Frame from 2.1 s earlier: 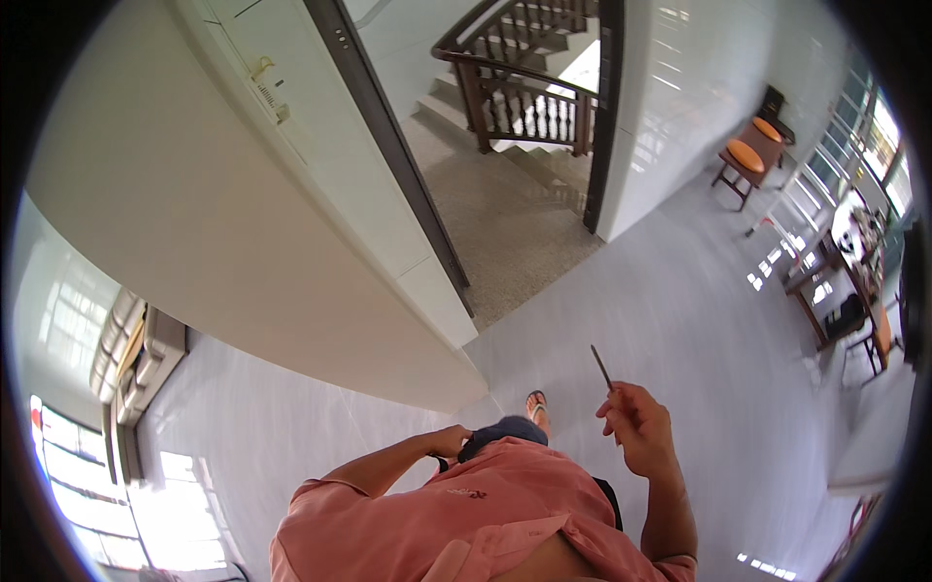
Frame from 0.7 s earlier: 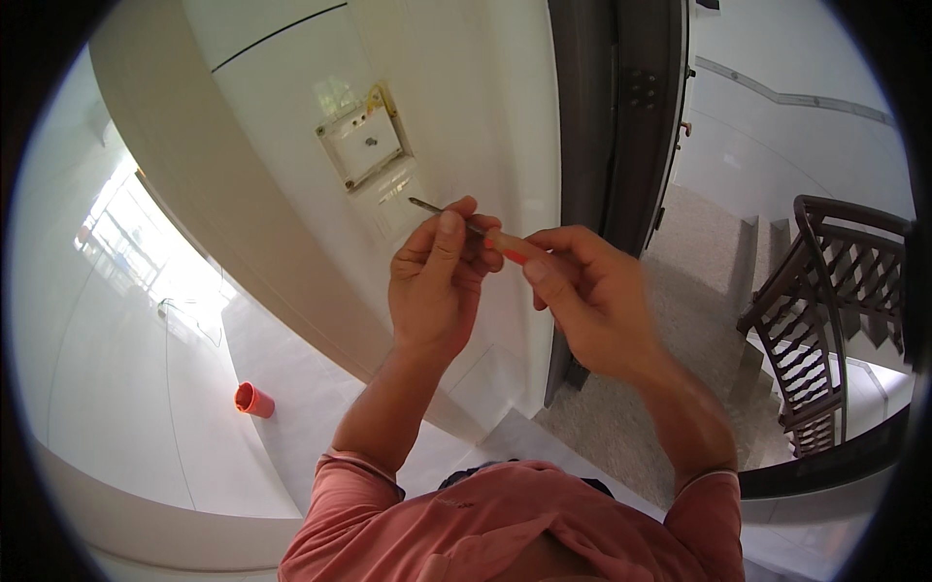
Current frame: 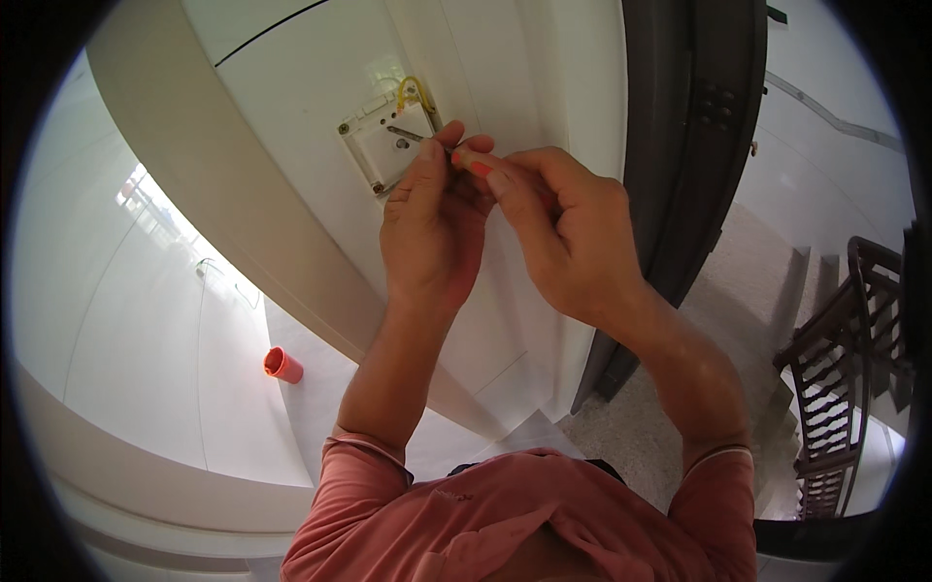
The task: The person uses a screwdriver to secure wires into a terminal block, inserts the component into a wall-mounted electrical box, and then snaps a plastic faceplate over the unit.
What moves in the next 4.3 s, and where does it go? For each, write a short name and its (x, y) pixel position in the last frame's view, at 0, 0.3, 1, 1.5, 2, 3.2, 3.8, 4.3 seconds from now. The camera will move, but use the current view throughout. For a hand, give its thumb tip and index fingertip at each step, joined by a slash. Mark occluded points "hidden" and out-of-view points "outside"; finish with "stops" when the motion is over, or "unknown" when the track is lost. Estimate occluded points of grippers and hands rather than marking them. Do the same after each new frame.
red-handled screwdriver: (460, 156) (451, 147) (431, 131) (433, 134) (428, 131) (427, 145) (534, 246) (483, 182)
left hand: (417, 147)/(455, 128) (401, 144)/(439, 125) (391, 135)/(431, 121) (389, 135)/(429, 112) (387, 136)/(420, 111) (381, 63)/(367, 68) (380, 91)/(398, 68) (397, 85)/(404, 48)
right hand: (494, 181)/(501, 183) (477, 168)/(496, 171) (442, 152)/(461, 139) (467, 174)/(443, 138) (455, 158)/(431, 122) (475, 192)/(449, 165) (478, 125)/(498, 148) (417, 86)/(425, 109)

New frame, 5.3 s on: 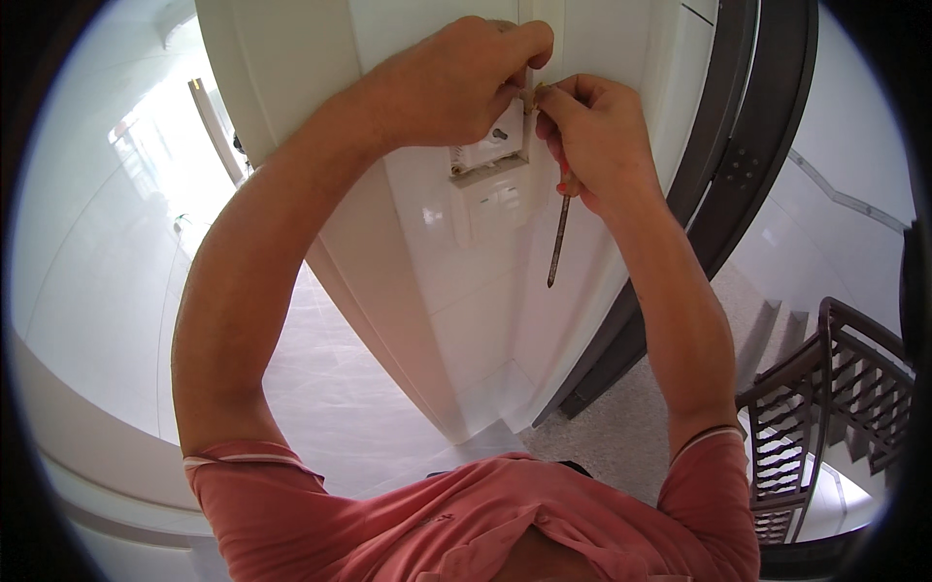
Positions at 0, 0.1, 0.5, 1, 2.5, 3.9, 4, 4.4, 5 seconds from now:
red-handled screwdriver: (568, 189) (572, 196) (576, 218) (553, 226) hidden hidden hidden hidden (582, 201)
yellow electrical wires: (536, 96) (540, 95) (535, 101) (526, 105) (520, 108) (526, 102) (529, 96) (537, 85) (540, 91)
left hand: (510, 89)/(528, 65) (511, 88)/(529, 68) (499, 95)/(508, 95) (495, 104)/(505, 105) (506, 98)/(523, 96) (517, 93)/(532, 88) (518, 91)/(535, 86) (523, 82)/(532, 80) (525, 79)/(543, 72)
right hand: (545, 98)/(539, 119) (549, 97)/(541, 121) (545, 105)/(533, 127) (529, 129)/(515, 113) (546, 140)/(544, 123) (538, 123)/(541, 119) (540, 119)/(543, 116) (541, 111)/(549, 114) (554, 104)/(553, 128)

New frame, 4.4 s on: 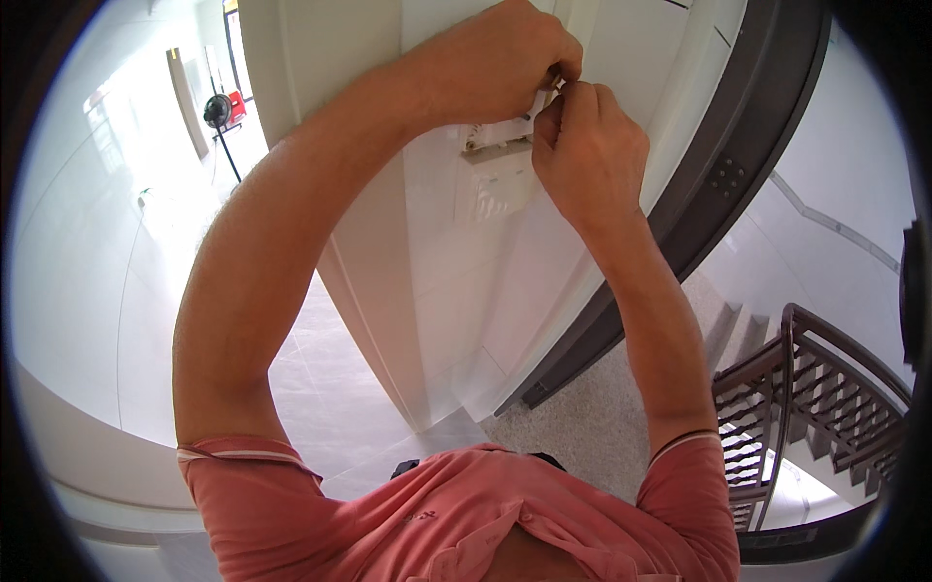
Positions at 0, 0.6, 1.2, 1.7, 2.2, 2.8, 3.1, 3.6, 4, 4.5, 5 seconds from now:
red-handled screwdriver: hidden (590, 199) (581, 200) (565, 188) (567, 202) (569, 219) (595, 203) (589, 205) (584, 206) (587, 208) (596, 205)
yellow electrical wires: (558, 83) (560, 89) (560, 84) (553, 87) (549, 88) (548, 87) (573, 86) (577, 86) (580, 87) (581, 83) (592, 86)
left hand: (549, 79)/(556, 77) (551, 76)/(567, 72) (550, 76)/(560, 75) (547, 80)/(555, 77) (544, 79)/(556, 76) (539, 78)/(554, 74) (563, 77)/(569, 73) (565, 72)/(570, 70) (562, 73)/(563, 71) (568, 77)/(569, 72) (574, 79)/(575, 73)
right hand: (558, 108)/(567, 112) (574, 104)/(570, 127) (554, 101)/(570, 98) (562, 97)/(563, 112) (550, 109)/(561, 112) (564, 115)/(553, 129) (578, 97)/(587, 90) (577, 111)/(579, 108) (592, 96)/(583, 111) (580, 98)/(591, 91) (600, 96)/(593, 107)

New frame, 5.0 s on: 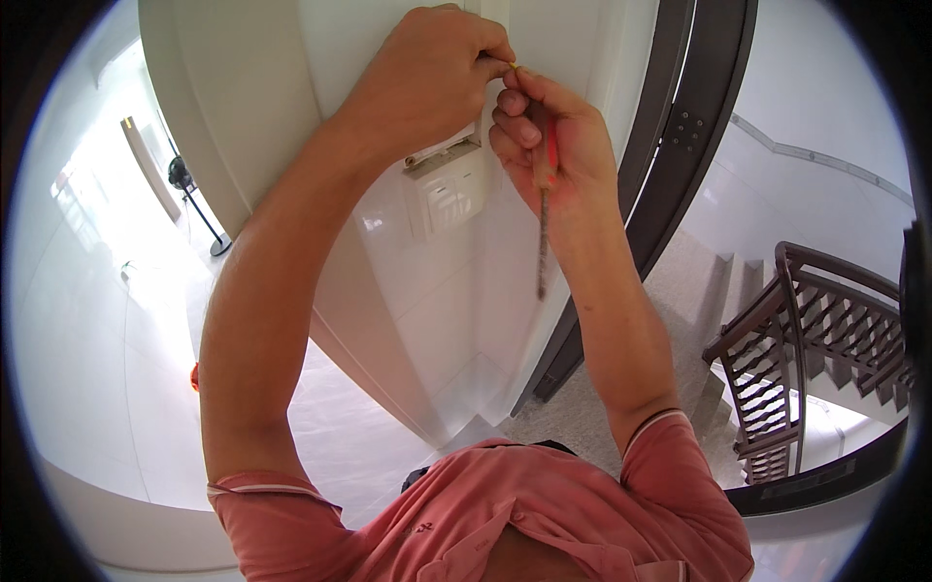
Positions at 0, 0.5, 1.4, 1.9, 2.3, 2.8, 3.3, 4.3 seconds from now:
red-handled screwdriver: (545, 180) (523, 227) (501, 248) (484, 238) (470, 230) (483, 276) (513, 392) (519, 408)
yellow electrical wires: (514, 65) (481, 94) (460, 110) (464, 113) (457, 110) (443, 123) (438, 107) (448, 108)
left hand: (494, 63)/(496, 57) (458, 88)/(474, 80) (432, 102)/(465, 93) (433, 109)/(467, 99) (431, 100)/(465, 91) (435, 110)/(430, 110) (414, 88)/(412, 80) (419, 87)/(420, 89)
right hand: (524, 72)/(519, 85) (492, 122)/(501, 107) (482, 140)/(482, 146) (468, 138)/(482, 151) (463, 125)/(456, 144) (452, 185)/(441, 191) (451, 343)/(448, 351) (463, 378)/(464, 385)

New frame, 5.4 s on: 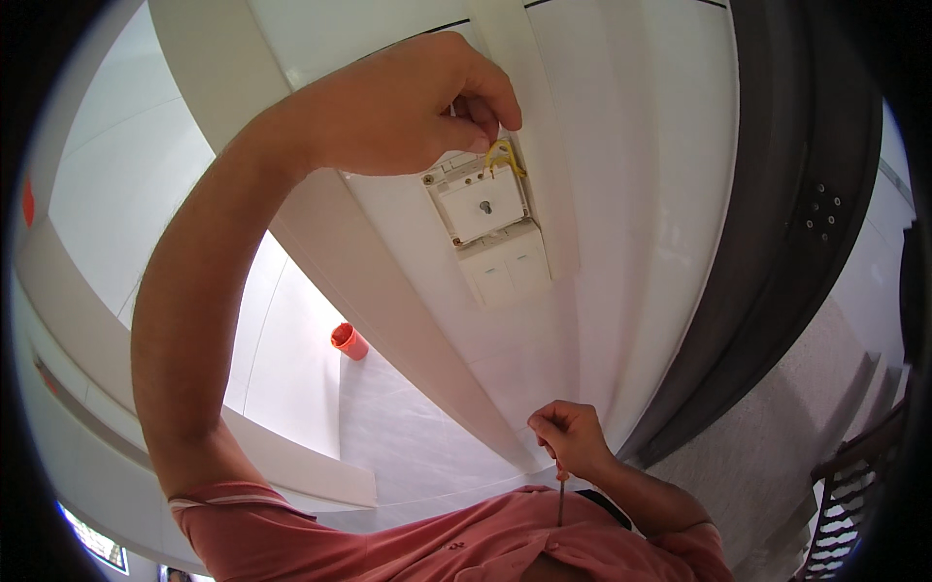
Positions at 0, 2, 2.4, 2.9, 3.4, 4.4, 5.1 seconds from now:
red-handled screwdriver: (562, 474) (566, 461) (555, 460) (566, 462) (569, 458) (597, 481) (619, 258)
yellow electrical wires: (501, 151) (499, 152) (498, 154) (502, 151) (522, 159) (533, 159) (544, 153)
left hand: (476, 137)/(499, 134) (489, 121)/(466, 115) (483, 140)/(468, 125) (489, 131)/(504, 137) (474, 139)/(507, 148) (491, 136)/(494, 143) (490, 134)/(495, 138)
right hand: (533, 422)/(531, 429) (528, 406)/(527, 410) (513, 409)/(512, 413) (526, 411)/(525, 414) (533, 405)/(532, 407) (603, 468)/(601, 466) (642, 273)/(650, 257)

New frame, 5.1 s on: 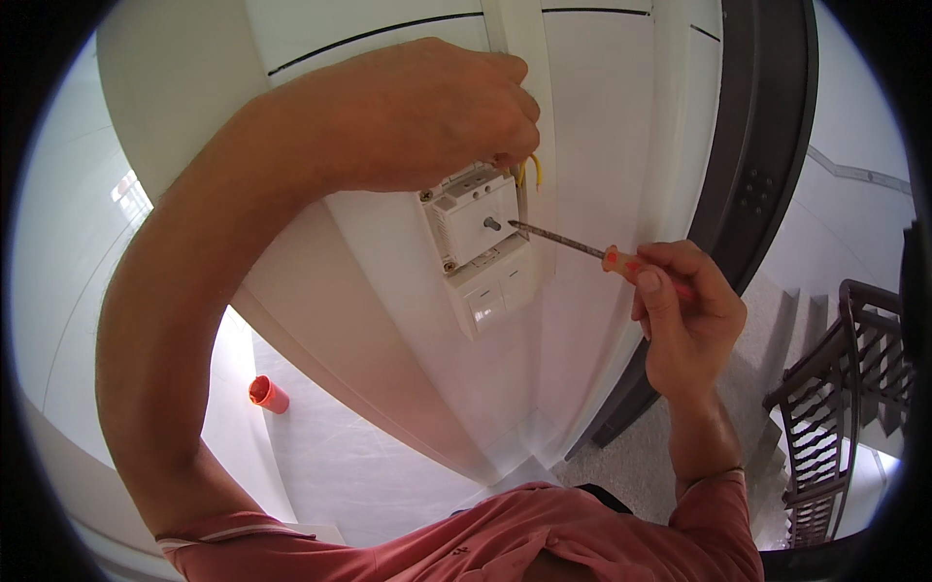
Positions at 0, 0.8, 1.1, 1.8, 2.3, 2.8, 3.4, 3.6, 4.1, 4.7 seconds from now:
red-handled screwdriver: (613, 260) (582, 228) (565, 231) (549, 243) (551, 242) (545, 235) (541, 237) (542, 236) (544, 236) (558, 230)
yellow electrical wires: (529, 166) (514, 171) (506, 171) (505, 177) (503, 184) (493, 183) (485, 173) (486, 170) (488, 167) (499, 159)
left hand: (468, 148)/(474, 153) (475, 165)/(480, 165) (465, 162)/(476, 162) (458, 172)/(463, 166) (453, 172)/(447, 174) (429, 159)/(422, 158) (421, 160)/(412, 166) (433, 154)/(439, 163) (452, 148)/(458, 148) (453, 145)/(462, 143)
right hand: (638, 269)/(641, 254) (607, 236)/(614, 234) (587, 246)/(599, 227) (570, 280)/(570, 247) (567, 271)/(559, 250) (551, 284)/(553, 252) (547, 283)/(552, 251) (548, 286)/(554, 249) (561, 290)/(558, 247) (578, 261)/(572, 231)

